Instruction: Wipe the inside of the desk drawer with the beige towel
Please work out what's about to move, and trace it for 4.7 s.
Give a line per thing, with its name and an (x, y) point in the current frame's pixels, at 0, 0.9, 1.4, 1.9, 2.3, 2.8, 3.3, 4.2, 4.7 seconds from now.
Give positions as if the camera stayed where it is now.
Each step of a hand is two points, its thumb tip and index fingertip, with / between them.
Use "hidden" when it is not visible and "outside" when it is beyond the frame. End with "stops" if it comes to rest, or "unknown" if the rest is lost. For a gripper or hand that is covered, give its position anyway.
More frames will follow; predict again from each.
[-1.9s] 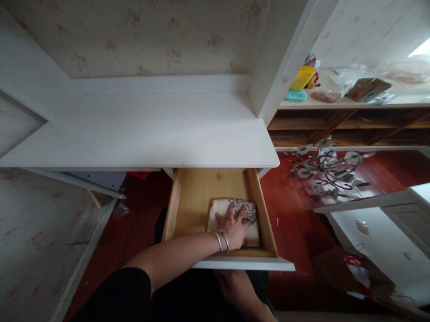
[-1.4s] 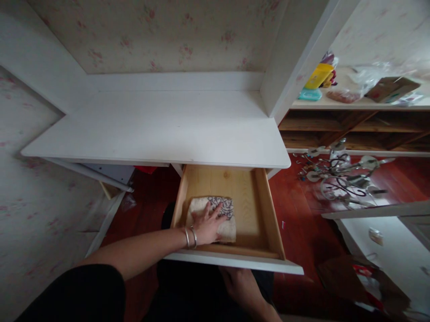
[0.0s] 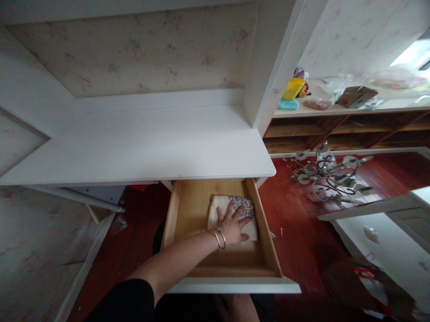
beige patterned towel: (232, 217) (202, 216) (203, 211) (191, 204) (185, 193) (197, 188) (224, 190) (257, 222) (253, 261)
left hand: (250, 239)/(250, 218) (204, 229)/(209, 210) (194, 219)/(209, 207) (193, 208)/(190, 198) (192, 193)/(188, 190) (205, 186)/(200, 181) (233, 188)/(229, 185) (246, 237)/(255, 231) (232, 265)/(241, 264)

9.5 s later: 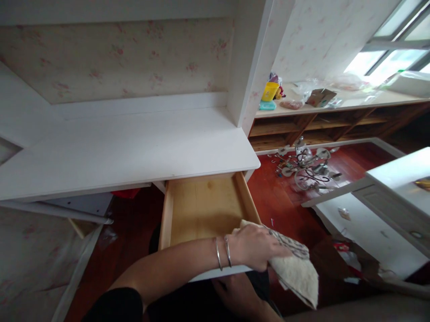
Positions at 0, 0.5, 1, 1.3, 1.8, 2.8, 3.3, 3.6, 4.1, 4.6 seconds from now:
beige patterned towel: (289, 262) (188, 280) (120, 254) (118, 262) (158, 241) (196, 202) (212, 185) (234, 186) (213, 193) (182, 194)
wooden drawer with white front: (208, 225) (213, 230) (203, 214) (203, 199) (202, 182) (198, 174) stops
left hand: (271, 257)/(289, 252) (184, 290)/(195, 283) (108, 274)/(110, 252) (113, 256)/(109, 248) (149, 235)/(145, 231) unknown
right hand: (217, 279)/(211, 281) (214, 286)/(210, 284) (208, 254)/(206, 258) (205, 217)/(203, 219) (203, 187)/(201, 187) unknown

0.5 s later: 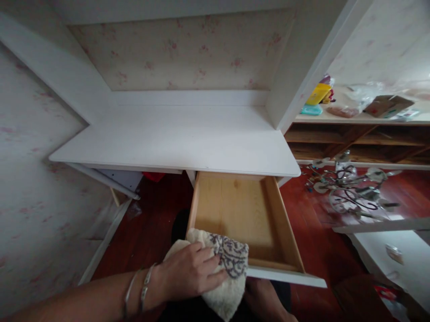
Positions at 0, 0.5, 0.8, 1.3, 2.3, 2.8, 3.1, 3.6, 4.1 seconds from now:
beige patterned towel: (218, 268) (160, 226) (157, 232) (188, 225) (227, 197) (245, 184) (266, 190) (240, 193) (211, 187)
wooden drawer with white front: (242, 228) (235, 210) (235, 195) (234, 179) (235, 170) stops
left hand: (214, 276)/(226, 273) (150, 240)/(153, 223) (155, 226)/(150, 219) (182, 216)/(177, 212) unknown
right hand: (234, 283)/(229, 279) (232, 249)/(228, 253) (232, 214)/(228, 215) (231, 184)/(228, 184) unknown

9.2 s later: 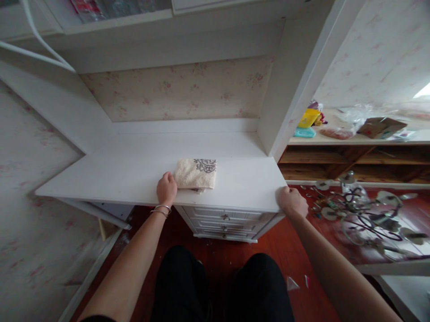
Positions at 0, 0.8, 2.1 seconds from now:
left hand: (170, 175)/(170, 173) (171, 177)/(174, 177) (225, 222)/(228, 223)

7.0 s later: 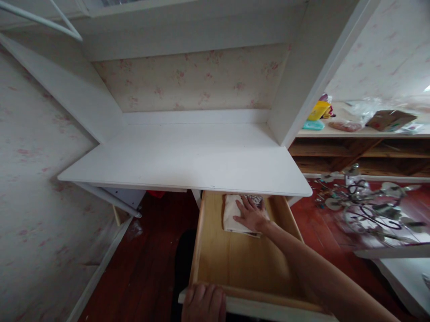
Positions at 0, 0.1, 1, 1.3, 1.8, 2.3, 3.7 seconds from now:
beige patterned towel: (243, 214) (244, 214) (264, 252) (265, 260) (224, 255) (222, 218) (261, 245)
left hand: (218, 292)/(220, 293) (218, 293)/(222, 293) (219, 301)/(223, 300) (220, 299)/(224, 301) (218, 299)/(220, 304) (217, 295)/(220, 301) (219, 295)/(223, 297)
right hand: (234, 216)/(237, 201) (237, 225)/(237, 202) (268, 278)/(254, 239) (266, 286)/(254, 245) (215, 281)/(214, 241) (209, 233)/(212, 205) (268, 270)/(253, 235)

